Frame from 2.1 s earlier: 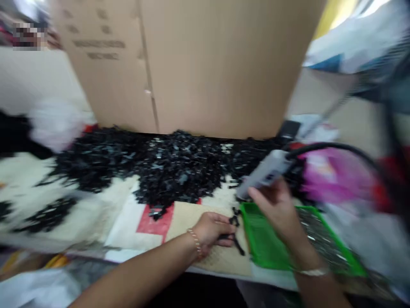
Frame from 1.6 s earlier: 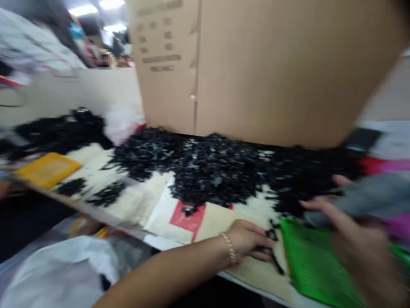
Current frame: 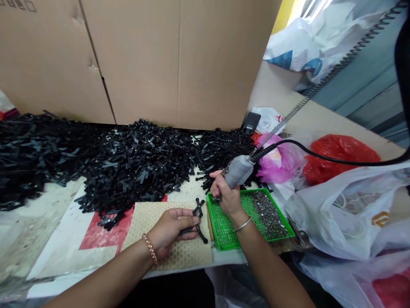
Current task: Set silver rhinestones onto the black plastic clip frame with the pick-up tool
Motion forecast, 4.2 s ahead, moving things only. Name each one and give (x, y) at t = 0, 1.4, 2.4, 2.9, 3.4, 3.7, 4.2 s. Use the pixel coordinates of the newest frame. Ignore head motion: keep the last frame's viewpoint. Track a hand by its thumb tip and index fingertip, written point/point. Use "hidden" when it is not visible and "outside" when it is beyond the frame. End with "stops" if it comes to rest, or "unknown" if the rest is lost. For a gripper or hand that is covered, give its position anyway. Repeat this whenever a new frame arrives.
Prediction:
grey corded electric pick-up tool: (235, 175) (235, 182) (236, 182) (230, 183) (219, 180) (270, 175) (240, 177)
right hand: (216, 176)/(212, 177) (216, 177)/(207, 178) (215, 180)/(208, 181) (206, 184)/(201, 184) (198, 186)/(192, 188) (239, 174)/(232, 172) (222, 177)/(218, 177)

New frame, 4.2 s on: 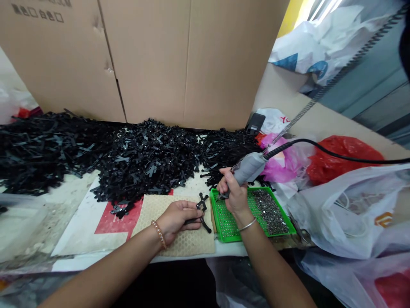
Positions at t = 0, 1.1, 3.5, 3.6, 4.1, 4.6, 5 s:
grey corded electric pick-up tool: (243, 172) (250, 172) (251, 182) (254, 181) (248, 179) (245, 178) (243, 178)
right hand: (226, 172)/(222, 172) (232, 172)/(227, 172) (235, 176)/(226, 172) (237, 177)/(228, 174) (230, 175)/(222, 175) (227, 175)/(220, 176) (225, 177)/(217, 176)

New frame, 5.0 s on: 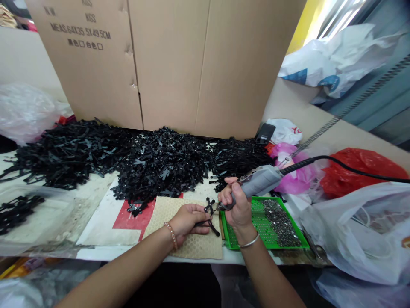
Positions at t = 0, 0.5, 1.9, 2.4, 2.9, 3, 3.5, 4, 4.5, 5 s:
grey corded electric pick-up tool: (252, 185) (242, 183) (256, 181) (250, 182) (249, 182) (249, 182) (277, 184) (250, 184) stops
right hand: (234, 182)/(227, 182) (221, 187)/(218, 190) (239, 180)/(235, 181) (233, 182)/(229, 182) (231, 183)/(229, 185) (231, 183)/(228, 184) (256, 181)/(247, 177) (232, 184)/(223, 183) (230, 185)/(222, 184) (228, 186)/(222, 185)

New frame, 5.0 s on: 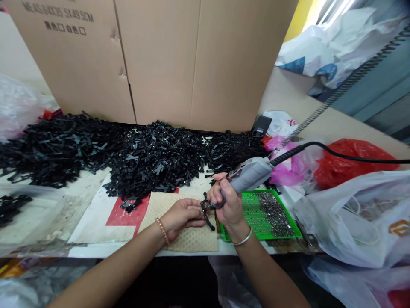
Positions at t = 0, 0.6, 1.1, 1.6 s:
grey corded electric pick-up tool: (243, 180) (242, 180) (242, 180) (232, 182)
right hand: (222, 179)/(216, 179) (222, 180)/(216, 179) (222, 180)/(216, 180) (208, 186)/(206, 184)

